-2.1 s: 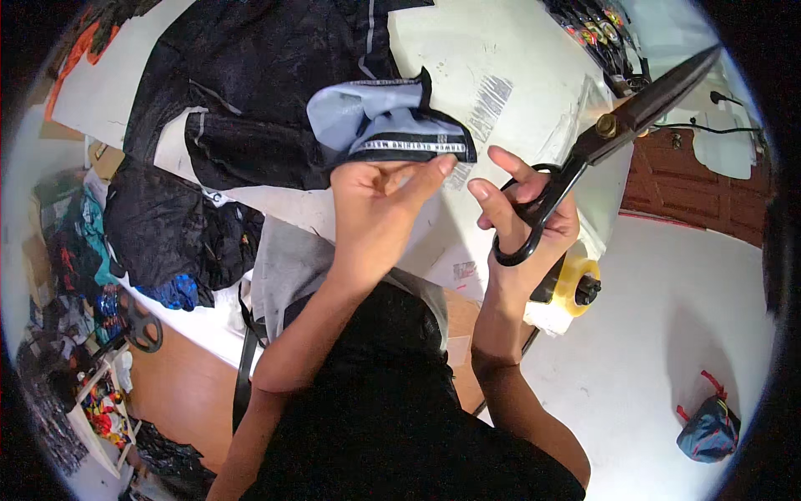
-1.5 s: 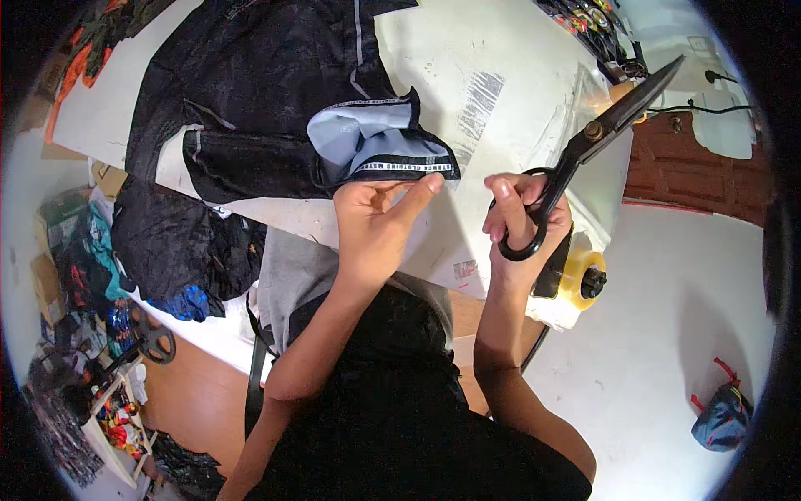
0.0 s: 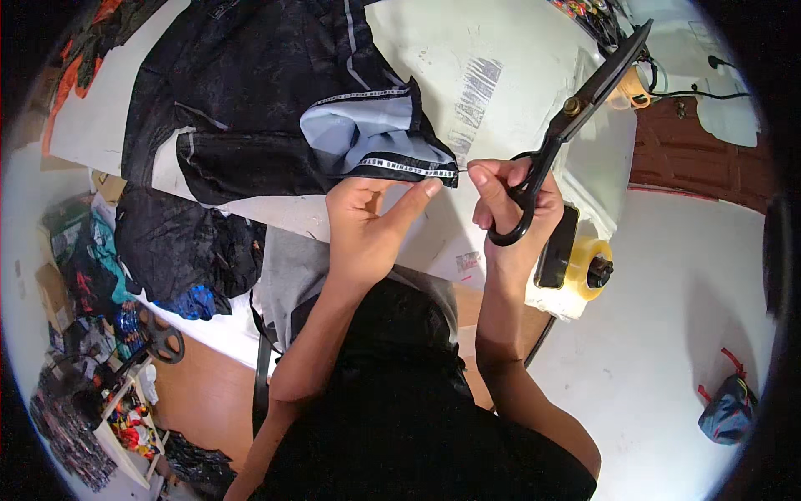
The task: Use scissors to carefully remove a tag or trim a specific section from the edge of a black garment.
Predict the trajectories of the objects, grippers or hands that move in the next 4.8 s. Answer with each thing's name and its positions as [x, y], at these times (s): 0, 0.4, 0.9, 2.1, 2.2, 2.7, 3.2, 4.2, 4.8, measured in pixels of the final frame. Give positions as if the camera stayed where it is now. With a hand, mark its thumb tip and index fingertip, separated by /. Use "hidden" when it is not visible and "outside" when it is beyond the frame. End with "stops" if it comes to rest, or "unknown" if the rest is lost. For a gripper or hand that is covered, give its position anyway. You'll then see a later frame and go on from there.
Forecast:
large black tailor's scissors: [567, 119] [506, 162] [466, 222] [518, 154] [519, 122] [564, 103] [607, 117] [407, 55] [470, 27]
black jacket with light blue lining: [269, 69] [254, 64] [249, 61] [248, 66] [255, 62] [272, 61] [326, 51] [293, 60] [327, 38]
left hand: [431, 187]/[432, 179] [411, 115]/[407, 102] [411, 94]/[413, 77] [420, 125]/[420, 111] [440, 158]/[437, 149] [406, 206]/[409, 193] [298, 183]/[281, 156] [296, 155]/[272, 127] [149, 161]/[156, 168]
right hand: [475, 171]/[508, 181] [516, 273]/[482, 254] [506, 314]/[478, 297] [511, 255]/[495, 244] [501, 185]/[484, 185] [534, 123]/[547, 131] [567, 134]/[571, 141] [401, 114]/[407, 102] [460, 64]/[476, 62]

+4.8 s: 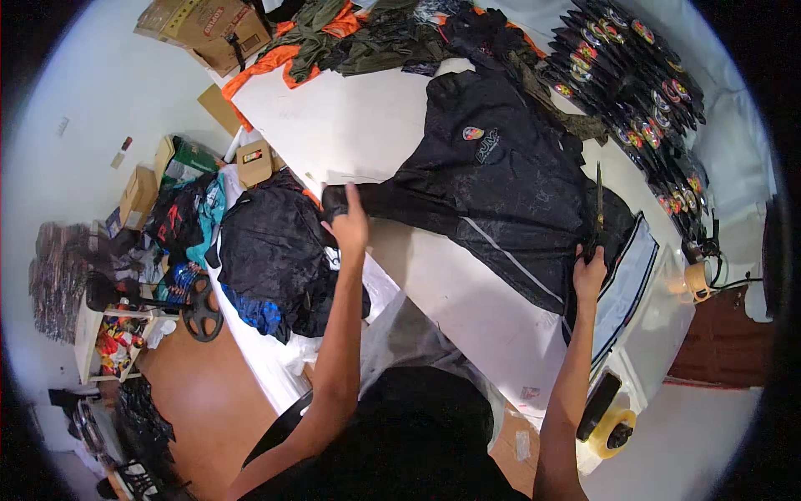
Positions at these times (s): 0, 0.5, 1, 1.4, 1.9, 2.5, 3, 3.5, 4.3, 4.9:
large black tailor's scissors: [598, 219] [601, 222] [590, 250] [557, 248] [551, 238] [556, 272] [557, 280] [538, 285] [538, 278] [546, 267]
black jacket with light blue lining: [507, 188] [506, 198] [512, 203] [516, 213] [513, 205] [529, 219] [531, 224] [531, 222] stops
left hand: [345, 190]/[338, 197] [395, 248]/[386, 231] [504, 339]/[499, 318] [467, 289]/[453, 265] [484, 299]/[500, 292] [516, 323]/[507, 313] [480, 295]/[486, 296] [474, 315]/[478, 285] [464, 286]/[502, 295] [507, 308]/[516, 276]
right hand: [582, 247]/[592, 248] [586, 252]/[595, 255] [563, 282]/[564, 277] [526, 284]/[532, 294] [517, 288]/[526, 298] [512, 323]/[529, 326] [506, 329]/[529, 336] [500, 336]/[518, 344] [502, 332]/[507, 332] [513, 331]/[521, 331]

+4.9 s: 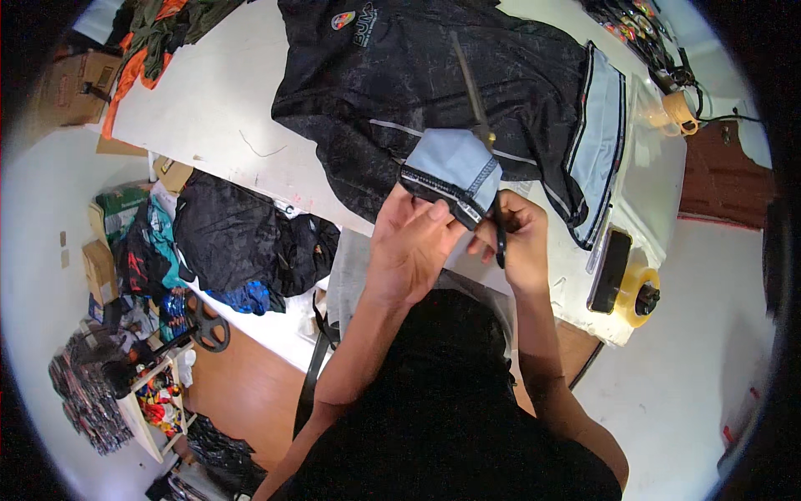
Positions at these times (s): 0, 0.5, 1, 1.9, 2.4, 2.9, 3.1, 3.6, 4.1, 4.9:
large black tailor's scissors: [483, 129] [578, 123] [606, 138] [588, 128] [607, 138] [604, 136] [609, 134] [605, 148] [614, 149] [545, 209]
black jacket with light blue lining: [425, 81] [431, 84] [431, 85] [427, 73] [426, 71] [432, 75] [427, 72] [417, 71] [418, 69] [403, 44]
left hand: [440, 208]/[439, 159] [478, 221]/[465, 154] [463, 203]/[456, 151] [468, 194]/[469, 173] [468, 176]/[471, 148] [481, 186]/[483, 153] [479, 180]/[479, 159] [484, 184]/[473, 146] [473, 177]/[444, 132] [395, 111]/[350, 80]
right hand: [472, 224]/[483, 220] [492, 199]/[526, 203] [517, 200]/[550, 212] [510, 197]/[541, 207] [501, 194]/[541, 205] [515, 189]/[546, 201] [523, 180]/[550, 196] [503, 192]/[539, 201] [517, 197]/[551, 210] [511, 276]/[560, 258]

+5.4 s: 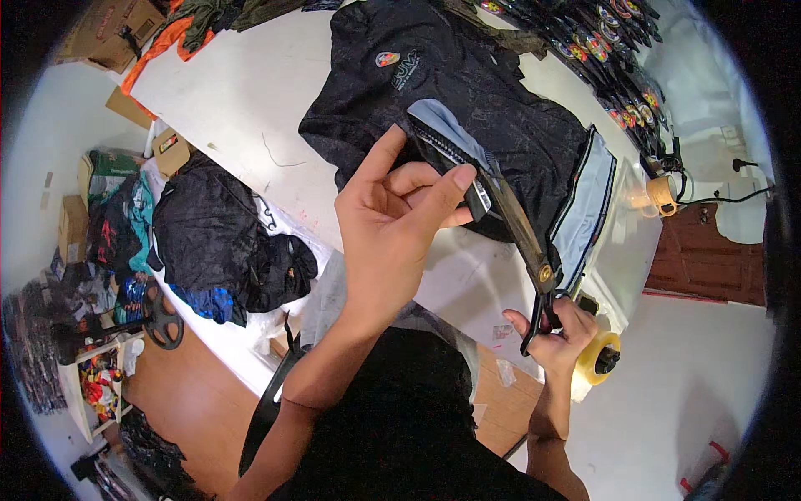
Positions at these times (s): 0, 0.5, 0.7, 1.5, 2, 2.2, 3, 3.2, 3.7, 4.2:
large black tailor's scissors: [541, 269] [549, 274] [554, 278] [617, 206] [636, 212] [637, 223] [652, 247] [643, 249] [533, 273] [534, 273]
black jacket with light blue lining: [451, 100] [454, 102] [456, 100] [468, 116] [468, 121] [474, 128] [473, 130] [472, 128] [461, 99] [454, 98]
left hand: [460, 175]/[414, 127] [470, 182]/[419, 122] [478, 186]/[425, 121] [484, 218]/[444, 161] [487, 225]/[463, 180] [488, 225]/[473, 181] [508, 238]/[480, 179] [505, 228]/[481, 176] [444, 146]/[456, 134] [451, 154]/[458, 134]
right hand: [503, 319]/[551, 322] [514, 313]/[559, 327] [521, 313]/[563, 331] [507, 252]/[544, 270] [540, 240]/[564, 267] [537, 252]/[564, 273] [552, 260]/[573, 286] [542, 271]/[565, 296] [486, 350]/[511, 336] [489, 322]/[531, 330]

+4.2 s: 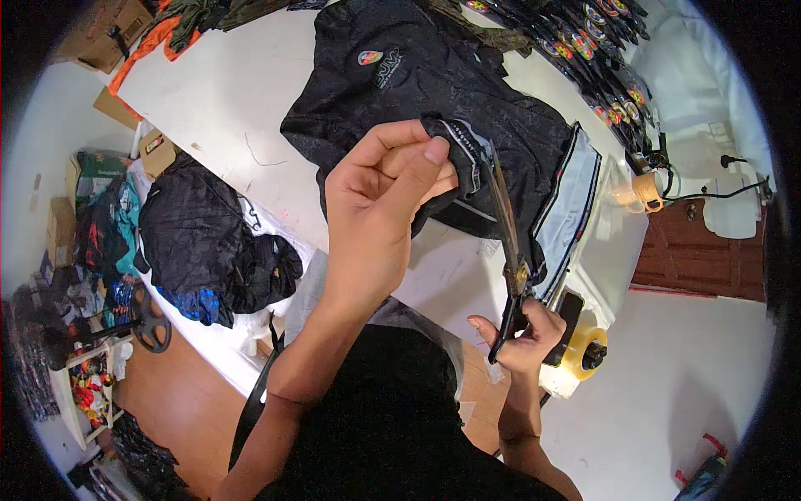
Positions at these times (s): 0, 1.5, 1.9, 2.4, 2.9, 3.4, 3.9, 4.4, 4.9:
large black tailor's scissors: [516, 269] [528, 273] [539, 272] [533, 272] [535, 272] [535, 274] [569, 245] [595, 194] [612, 194]
black jacket with light blue lining: [428, 95] [426, 103] [421, 101] [421, 102] [424, 104] [432, 107] [442, 107] [448, 128] [441, 127]
left hand: [426, 151]/[432, 130] [434, 160]/[442, 134] [423, 153]/[427, 131] [430, 155]/[432, 130] [432, 153]/[434, 129] [437, 159]/[440, 134] [433, 161]/[441, 143] [448, 212]/[448, 199] [451, 211]/[455, 202]
right hand: [471, 319]/[513, 326] [488, 306]/[528, 322] [505, 295]/[537, 317] [495, 301]/[535, 319] [506, 295]/[537, 319] [495, 304]/[538, 310] [513, 297]/[535, 305] [485, 252]/[524, 260] [520, 232]/[548, 248]

